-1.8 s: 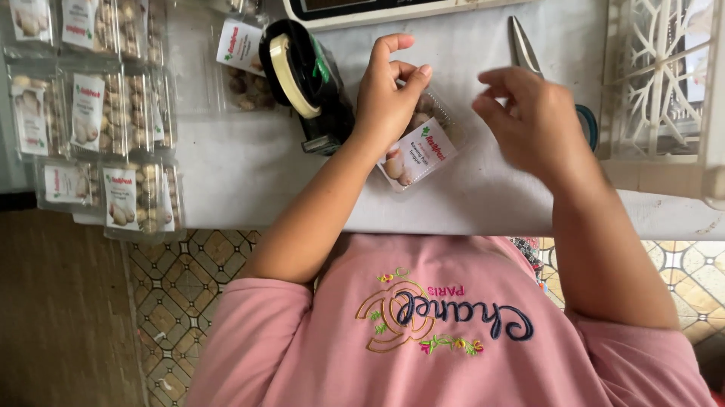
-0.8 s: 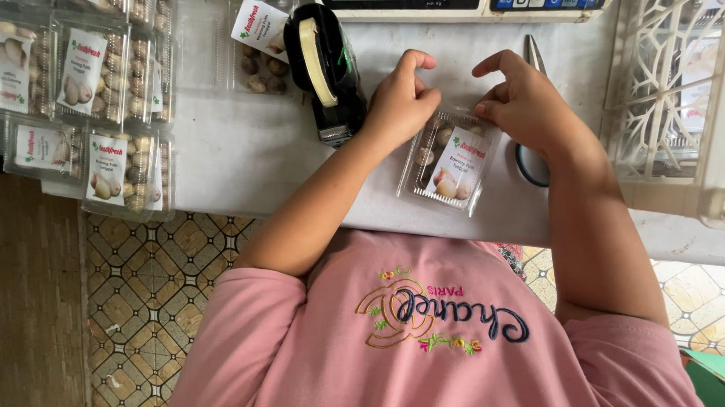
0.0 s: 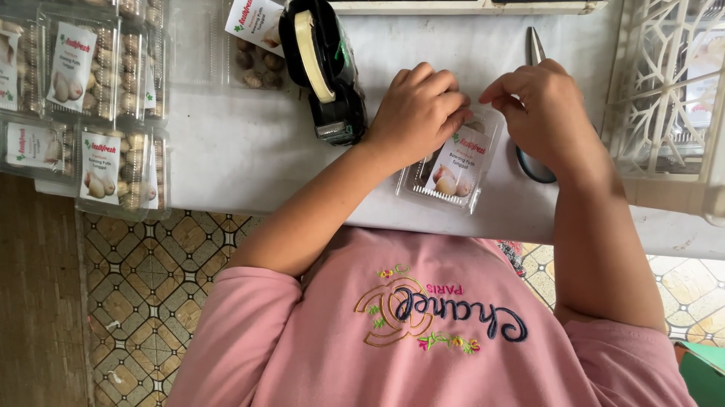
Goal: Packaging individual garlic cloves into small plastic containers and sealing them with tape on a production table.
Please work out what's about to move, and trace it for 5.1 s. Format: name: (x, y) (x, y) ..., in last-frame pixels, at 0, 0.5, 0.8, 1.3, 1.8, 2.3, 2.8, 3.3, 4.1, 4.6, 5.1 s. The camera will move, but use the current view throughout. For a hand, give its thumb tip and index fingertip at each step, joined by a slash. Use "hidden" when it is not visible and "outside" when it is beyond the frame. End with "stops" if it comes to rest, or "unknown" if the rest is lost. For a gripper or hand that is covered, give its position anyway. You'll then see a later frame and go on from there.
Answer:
labelled clear garlic container: (451, 161) (449, 162) (449, 164) (472, 166) (466, 167) (470, 164) (475, 171) (475, 172) (489, 134) (500, 118) (494, 117)
blue-handled scissors: (540, 119) (540, 119) (540, 119) (540, 119) (546, 116) (547, 190) (537, 184) (532, 180) (556, 170) (488, 219) (477, 201)
left hand: (469, 112)/(461, 105) (468, 114)/(459, 106) (468, 117)/(449, 106) (429, 114)/(414, 126) (461, 93)/(451, 94) (479, 101)/(472, 111) (473, 109)/(475, 96) (471, 111)/(472, 90) (454, 79)/(449, 61) (416, 141)/(418, 144) (410, 145)/(417, 154)
right hand: (501, 101)/(485, 101) (494, 111)/(487, 114) (499, 114)/(493, 122) (504, 100)/(495, 109) (538, 152)/(560, 116) (536, 219)/(549, 175) (539, 209)/(531, 174) (535, 206)/(528, 171) (564, 201)/(540, 161) (493, 236)/(477, 214) (479, 219)/(468, 197)

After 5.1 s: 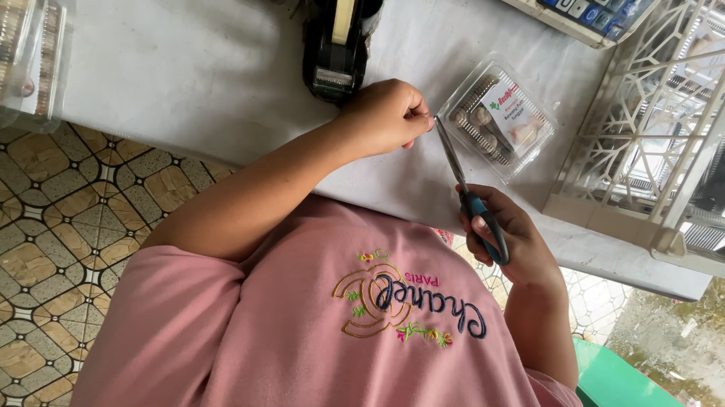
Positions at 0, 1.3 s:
blue-handled scissors: (468, 198) (550, 156)
left hand: (422, 123)/(424, 134) (407, 124)/(408, 120)
right hand: (472, 217)/(457, 192) (546, 178)/(565, 150)

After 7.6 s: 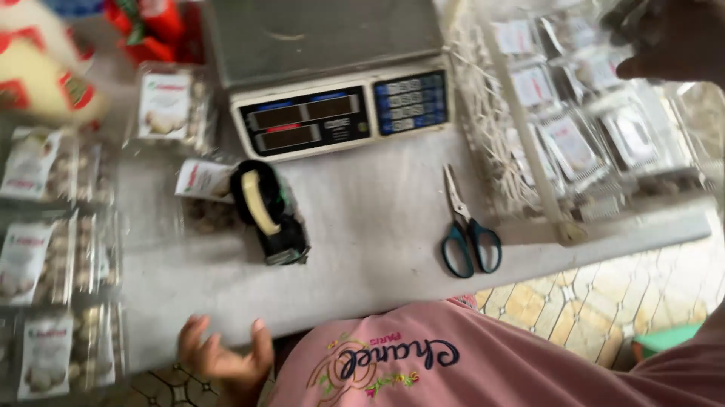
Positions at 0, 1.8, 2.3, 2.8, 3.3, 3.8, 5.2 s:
labelled clear garlic container: (634, 25) hidden hidden hidden (371, 197) stops
black tape dispenser: (270, 211) (270, 211) (270, 211) (270, 211) (270, 211) (270, 213) (292, 241)
open clear garlic container: (206, 203) (206, 203) (206, 203) (206, 203) (206, 203) (206, 203) (173, 239)
left hand: (253, 324)/(215, 338) (248, 317)/(221, 328) (248, 317)/(221, 326) (235, 321)/(219, 324) (261, 290)/(239, 274) (280, 278)/(255, 270) (180, 265)/(122, 266)
right hand: (619, 73)/(627, 42) (394, 30)/(399, 9) unknown

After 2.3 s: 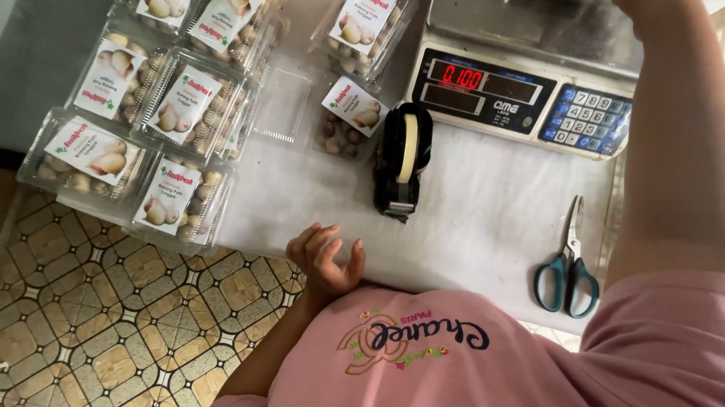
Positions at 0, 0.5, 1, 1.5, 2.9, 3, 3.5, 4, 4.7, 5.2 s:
black tape dispenser: (402, 159) (402, 159) (402, 159) (410, 160) (418, 197) (417, 197) (418, 198) (418, 197) (414, 178) (371, 169)
open clear garlic container: (343, 128) (343, 128) (343, 128) (343, 128) (317, 141) (314, 142) (306, 139) (308, 144) (306, 155) (306, 155)
white garlic label card: (355, 106) (355, 106) (355, 106) (355, 106) (355, 106) (355, 106) (361, 138) (324, 131) (299, 156) (299, 156)
left hand: (359, 243)/(340, 239) (354, 241)/(341, 237) (388, 226)/(374, 201) (407, 223)/(391, 205) (314, 167)/(271, 143) (312, 166)/(271, 142) (357, 161)/(365, 146) (289, 122)/(306, 118) (416, 237)/(402, 220) (392, 205)/(372, 193)

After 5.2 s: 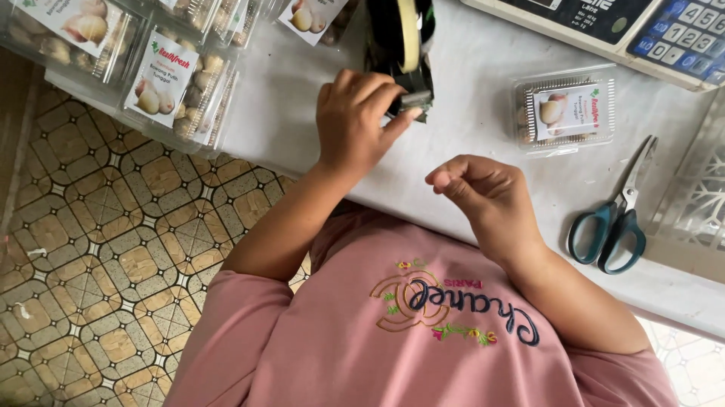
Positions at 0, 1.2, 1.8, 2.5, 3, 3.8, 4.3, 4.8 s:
labelled clear garlic container: (564, 111) (564, 111) (564, 111) (564, 111) (564, 111) (564, 111) (564, 111) (539, 117)
strip of clear tape: (423, 141) (403, 145) (405, 142) (402, 139) (399, 139) (445, 143) (493, 157) (537, 151)
left hand: (420, 107)/(397, 92) (400, 97)/(404, 101) (403, 97)/(401, 95) (398, 100)/(398, 97) (390, 105)/(392, 102) (416, 114)/(406, 111) (452, 133)/(449, 130) (494, 138)/(487, 143)
right hand: (438, 177)/(437, 187) (410, 194)/(405, 189) (410, 185)/(405, 179) (416, 181)/(411, 174) (417, 179)/(410, 175) (479, 168)/(477, 166) (536, 182)/(540, 175) (579, 164)/(579, 165)

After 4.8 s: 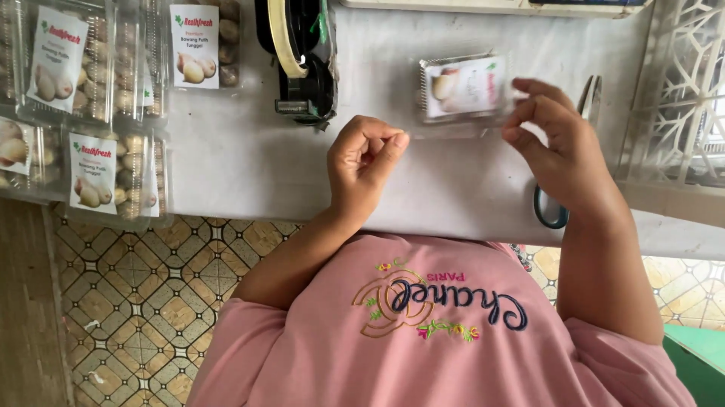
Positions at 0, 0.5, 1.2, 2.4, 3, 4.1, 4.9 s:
labelled clear garlic container: (462, 90) (414, 95) (447, 106) (447, 106) (447, 106) (456, 104) (456, 109)
strip of clear tape: (455, 133) (438, 151) (443, 153) (435, 146) (434, 147) (465, 146) (466, 148)
left hand: (402, 137)/(397, 144) (386, 137)/(382, 143) (386, 145)/(383, 155) (381, 142)/(372, 155) (382, 142)/(370, 155) (459, 143)/(484, 93) (443, 150)/(482, 101)
right hand: (509, 131)/(510, 132) (490, 155)/(496, 132) (495, 163)/(512, 153) (491, 151)/(500, 152) (493, 154)/(497, 153) (510, 157)/(498, 150) (497, 139)/(496, 146)

